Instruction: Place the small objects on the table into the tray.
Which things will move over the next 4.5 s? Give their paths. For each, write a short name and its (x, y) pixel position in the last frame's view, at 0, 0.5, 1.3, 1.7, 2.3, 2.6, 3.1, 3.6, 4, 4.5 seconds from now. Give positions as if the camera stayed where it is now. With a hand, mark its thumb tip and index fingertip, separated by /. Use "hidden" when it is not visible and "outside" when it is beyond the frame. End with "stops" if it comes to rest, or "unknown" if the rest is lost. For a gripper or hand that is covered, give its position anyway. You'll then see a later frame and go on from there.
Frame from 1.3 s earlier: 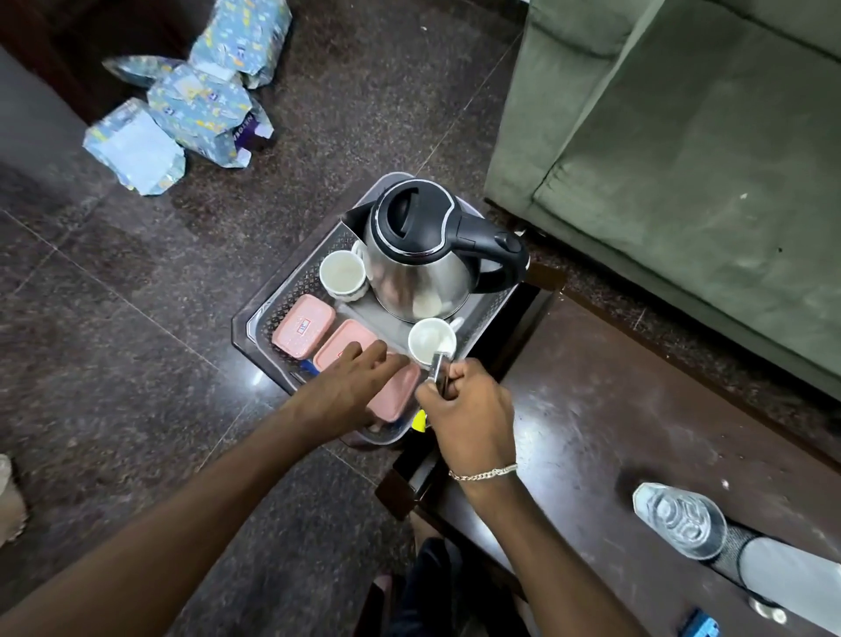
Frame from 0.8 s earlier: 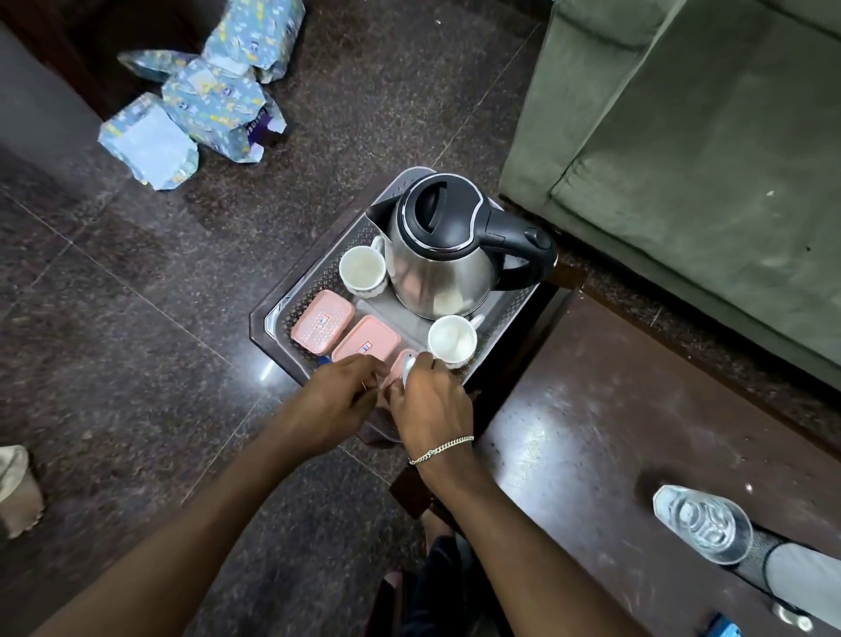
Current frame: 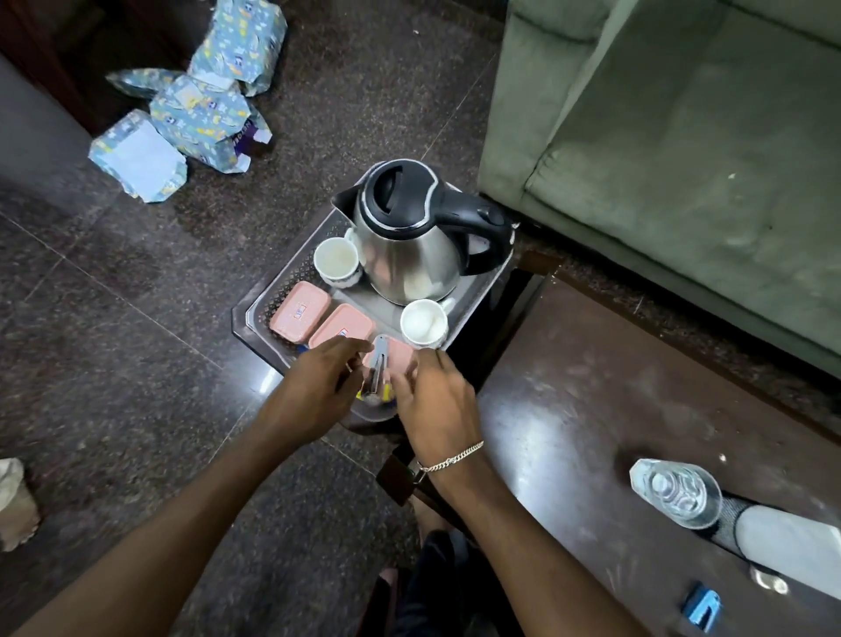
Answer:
small blue stapler: (703, 608) (703, 608) (719, 610) (678, 585) (433, 391) (340, 343) (335, 330) stops
small purple plastic piece: hidden outside outside outside (520, 450) (398, 351) (354, 315) stops
left hand: (359, 372)/(371, 348) (580, 507)/(584, 467) (731, 631)/(701, 570) (685, 601)/(667, 581) (439, 413)/(428, 386) (348, 357)/(331, 341) (346, 339)/(323, 330) (416, 369)/(411, 334) (596, 518)/(596, 482) (731, 628)/(734, 590)
right hand: (392, 372)/(414, 362) (594, 539)/(609, 514) outside outside (513, 456)/(514, 444) (401, 360)/(401, 357) (356, 320)/(364, 311) (445, 397)/(452, 373) (621, 533)/(638, 516) (769, 633)/(790, 623)

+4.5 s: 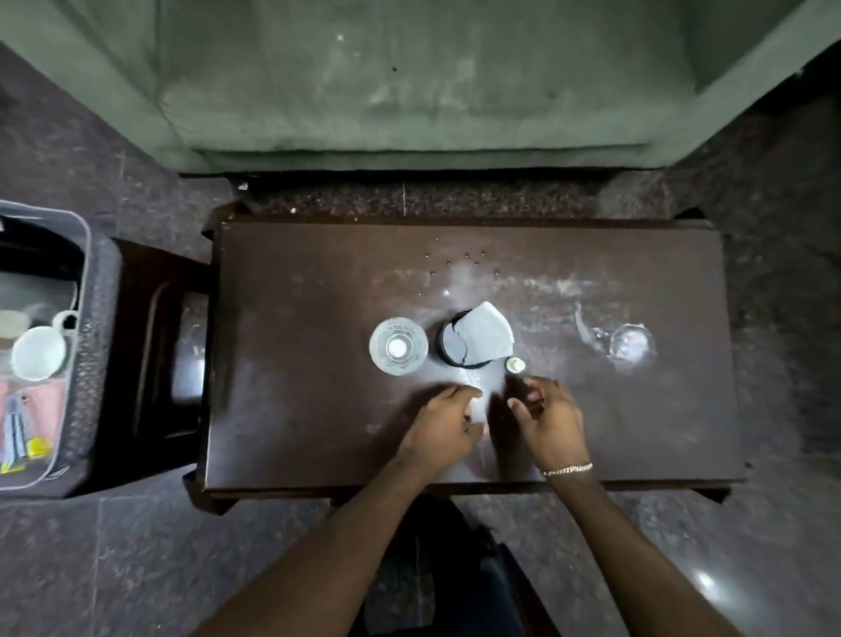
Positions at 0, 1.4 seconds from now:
small round cream piece: (515, 365) outside
left hand: (478, 425)/(478, 393) (3, 438)/outside
right hand: (514, 407)/(526, 389) outside

